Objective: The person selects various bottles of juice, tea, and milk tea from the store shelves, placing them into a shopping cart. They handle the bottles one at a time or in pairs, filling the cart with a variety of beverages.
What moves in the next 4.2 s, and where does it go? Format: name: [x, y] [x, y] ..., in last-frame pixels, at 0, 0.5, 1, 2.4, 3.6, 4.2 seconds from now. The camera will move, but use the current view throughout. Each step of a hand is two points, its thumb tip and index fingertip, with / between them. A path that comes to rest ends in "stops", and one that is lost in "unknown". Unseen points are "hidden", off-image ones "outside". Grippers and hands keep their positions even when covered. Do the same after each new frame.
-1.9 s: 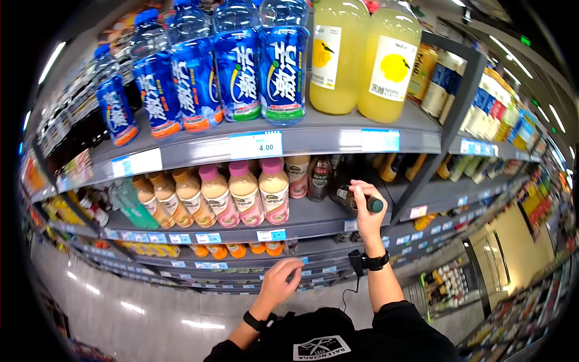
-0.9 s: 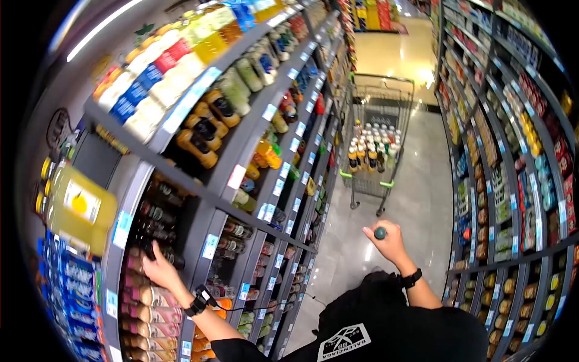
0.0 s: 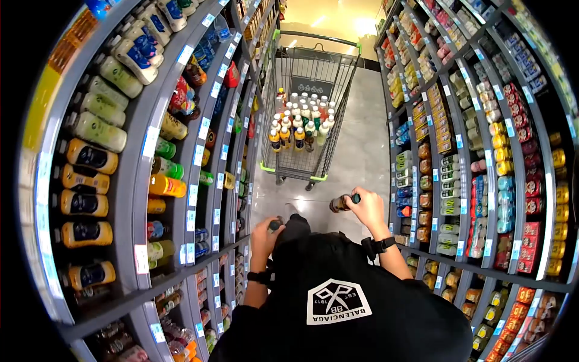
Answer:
dark drink bottle with green cap: [343, 203] [325, 146] [316, 148] [324, 145] stops
dark drink bottle with green cap: [275, 224] [271, 184] [275, 143] [275, 150] stops
left hand: [282, 225]/[276, 217] [278, 182]/[272, 178] [276, 143]/[269, 146] [311, 243]/[305, 244] outside outside
right hand: [347, 196]/[355, 195] [323, 138]/[328, 134] [319, 137]/[321, 134] [323, 168]/[320, 166] outside outside

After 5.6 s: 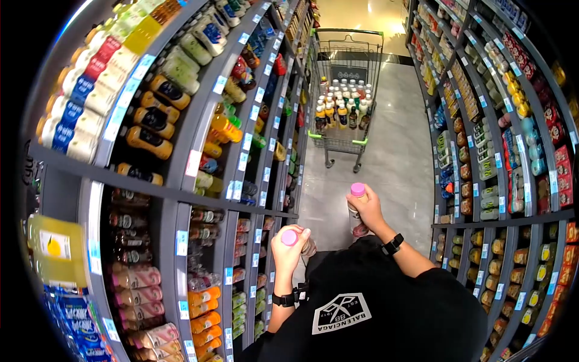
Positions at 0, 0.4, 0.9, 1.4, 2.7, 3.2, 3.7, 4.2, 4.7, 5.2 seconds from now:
pink-capped milk tea bottle: [357, 199] [356, 162] [334, 113] [328, 119] stops
pink-capped milk tea bottle: [297, 241] [311, 204] [288, 167] [288, 151] [320, 111] [337, 121] stops
left hand: [308, 230]/[301, 232] [324, 204]/[317, 197] [297, 165]/[291, 159] [300, 146]/[292, 144] [319, 127]/[309, 121] [304, 153]/[300, 156] [305, 170]/[301, 173] [326, 249]/[319, 254] [293, 310]/[286, 313] [174, 356]/[164, 359]
right hand: [346, 195]/[352, 192] [350, 161]/[356, 151] [331, 111]/[335, 108] [326, 117]/[333, 115] [321, 112]/[322, 111] [334, 119]/[338, 117] [334, 137]/[336, 138] [313, 179]/[312, 177] [241, 301]/[236, 302] [154, 344]/[143, 339]

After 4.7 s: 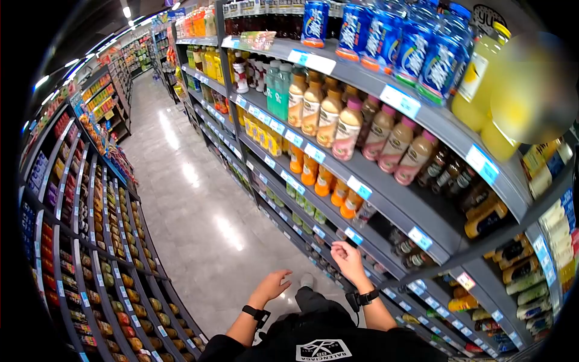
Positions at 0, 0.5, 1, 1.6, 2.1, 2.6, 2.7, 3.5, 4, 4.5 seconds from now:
pink-capped milk tea bottle: [347, 130] [347, 130] [347, 131] [324, 210] [287, 329] outside outside outside outside outside
orange-capped milk tea bottle: [328, 119] [328, 119] [334, 114] [291, 138] [273, 242] [283, 339] [292, 352] outside outside outside
left hand: [291, 281]/[291, 271] [322, 141]/[323, 125] [340, 109]/[338, 98] [282, 132]/[285, 118] [277, 251]/[282, 240] [284, 349]/[290, 342] [292, 361]/[299, 356] outside outside outside
right hand: [334, 250]/[334, 243] [348, 131]/[359, 120] [345, 107]/[359, 103] [345, 217]/[345, 220] [294, 327]/[291, 338] outside outside outside outside outside

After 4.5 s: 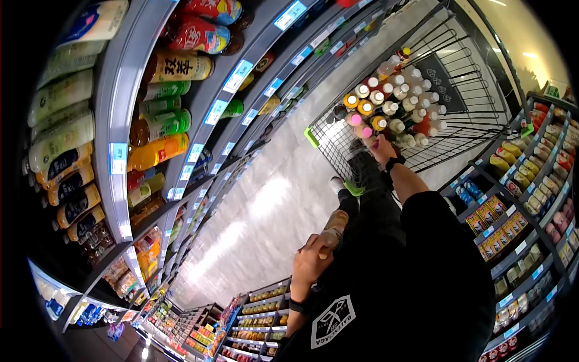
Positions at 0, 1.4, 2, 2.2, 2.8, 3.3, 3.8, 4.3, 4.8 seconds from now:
orange-capped milk tea bottle: [332, 233] [336, 232] [380, 157] [381, 155] [286, 230] stops
shopping cart with green corners: [403, 109] [403, 109] [403, 109] [403, 109] [387, 138] [377, 159] [309, 194] stops
left hand: [330, 252]/[326, 242] [323, 265]/[314, 250] [317, 263]/[314, 258] [323, 265]/[320, 259] [310, 284]/[305, 279] [294, 300]/[290, 296] [259, 292]/[251, 287] [205, 286]/[197, 281] [133, 301]/[132, 303]
right hand: [370, 144]/[376, 137] [330, 258]/[336, 247] [378, 163]/[384, 153] [378, 162]/[384, 150] [351, 214]/[351, 191] [338, 207]/[344, 178] [319, 211]/[308, 197] [215, 259]/[209, 249] [138, 304]/[132, 301]

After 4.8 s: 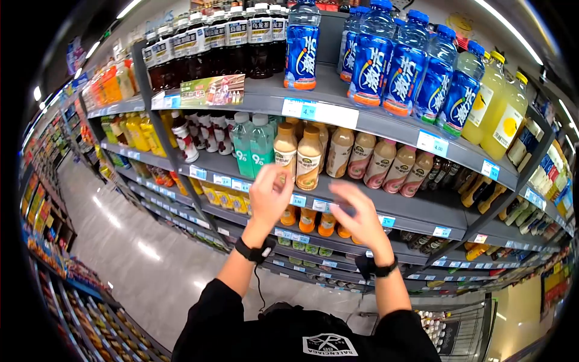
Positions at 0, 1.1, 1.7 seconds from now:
orange-capped milk tea bottle: [308, 158] [362, 302] [378, 319]
orange-capped milk tea bottle: [285, 152] [305, 176] [351, 307]
left hand: [290, 175]/[287, 171] [319, 166]/[309, 160] [361, 309]/[362, 300]
right hand: [333, 208]/[335, 188] [367, 297]/[374, 299] [387, 313]/[391, 317]

